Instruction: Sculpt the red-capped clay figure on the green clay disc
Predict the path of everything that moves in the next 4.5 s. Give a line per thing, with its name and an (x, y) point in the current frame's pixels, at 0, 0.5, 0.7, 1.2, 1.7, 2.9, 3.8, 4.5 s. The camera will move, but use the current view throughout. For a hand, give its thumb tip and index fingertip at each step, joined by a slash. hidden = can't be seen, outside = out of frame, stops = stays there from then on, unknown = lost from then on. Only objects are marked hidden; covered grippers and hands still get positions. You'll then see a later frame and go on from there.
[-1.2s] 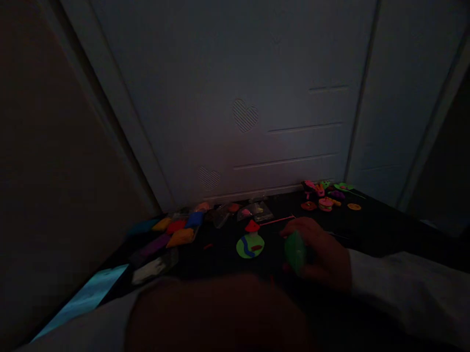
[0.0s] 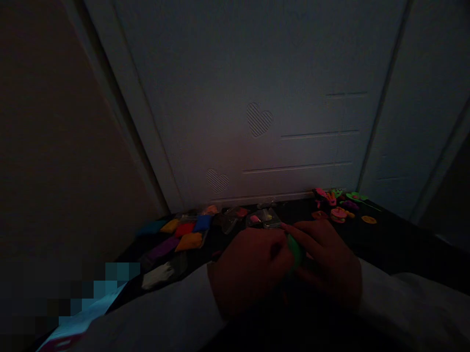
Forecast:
green clay in a clear plastic packet: (294, 252) (276, 209) (256, 191) (266, 199) hidden (241, 165) (248, 172) (248, 164)
left hand: (292, 248)/(289, 265) (263, 210)/(266, 227) (248, 194)/(252, 208) (269, 214)/(279, 235) unknown
right hand: (295, 261)/(283, 228) (313, 239)/(300, 219) (308, 236)/(299, 226) (291, 234)/(281, 213) unknown

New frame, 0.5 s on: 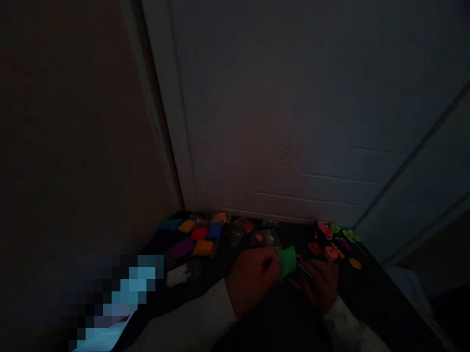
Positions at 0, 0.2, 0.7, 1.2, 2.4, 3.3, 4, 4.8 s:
green clay in a clear plastic packet: (286, 261) (273, 239) (286, 271) outside (267, 216) (272, 229) (277, 232) (276, 226)
left hand: (276, 259)/(275, 274) (267, 242)/(268, 255) (289, 293)/(291, 306) outside (265, 226)/(264, 237) (277, 243)/(277, 218) (277, 246)/(278, 220) (271, 232)/(278, 216)
right hand: (306, 276)/(301, 263) (303, 275)/(299, 268) (302, 313)/(296, 291) outside (279, 221)/(278, 221) (285, 225)/(287, 230) (285, 251)/(287, 248) (282, 236)/(280, 231)

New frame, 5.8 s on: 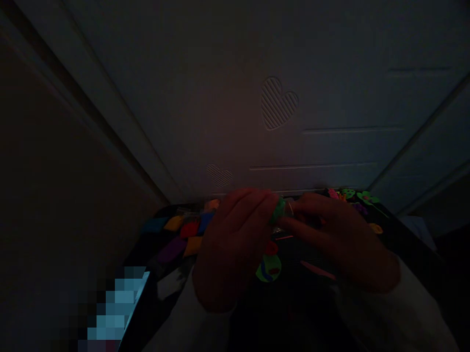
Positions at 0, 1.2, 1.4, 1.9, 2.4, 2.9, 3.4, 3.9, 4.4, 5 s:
green clay in a clear plastic packet: (278, 210) (269, 220) (268, 221) (261, 219) (268, 221) (271, 218) (265, 216) (262, 223) (261, 226) (245, 211)
small piece of green clay: hidden hidden hidden hidden hidden hidden (290, 210) (288, 219) (285, 228) (294, 195)
left hand: (272, 219)/(278, 199) (275, 233)/(273, 207) (274, 233)/(273, 208) (271, 232)/(269, 208) (272, 231)/(274, 207) (271, 226)/(276, 207) (268, 228)/(267, 204) (274, 237)/(270, 211) (270, 239)/(274, 215) (258, 224)/(251, 198)
right hand: (279, 222)/(296, 232) (291, 232)/(279, 222) (290, 235)/(283, 238) (300, 214)/(290, 206) (283, 233)/(276, 232) (278, 233)/(279, 238) (285, 220)/(276, 210) (281, 233)/(270, 225) (277, 240)/(273, 243) (298, 198)/(289, 182)

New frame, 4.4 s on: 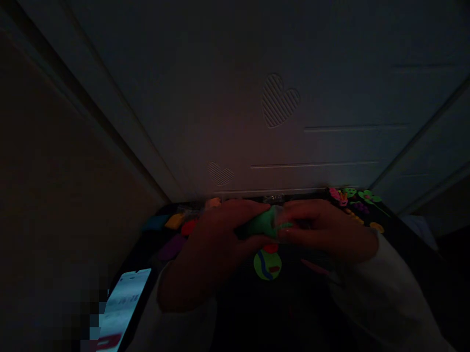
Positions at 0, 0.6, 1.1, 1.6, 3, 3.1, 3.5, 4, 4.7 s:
green clay in a clear plastic packet: (262, 224) (246, 209) (243, 205) (242, 207) (245, 206) (247, 207) (252, 212) (256, 217) (254, 229)
small piece of green clay: (286, 226) (295, 193) (301, 194) hidden (299, 194) (294, 198) hidden hidden hidden
left hand: (271, 237)/(274, 213) (259, 222)/(252, 196) (259, 218)/(251, 193) (257, 218)/(249, 192) (261, 219)/(253, 191) (261, 221)/(254, 193) (263, 225)/(257, 196) (271, 231)/(267, 201) (273, 242)/(277, 224)
right hand: (278, 238)/(274, 240) (299, 196)/(290, 180) (303, 193)/(291, 185) (307, 187)/(296, 173) (298, 203)/(296, 188) (296, 202)/(294, 194) (286, 209)/(286, 206) (283, 227)/(266, 217) (280, 246)/(257, 234)

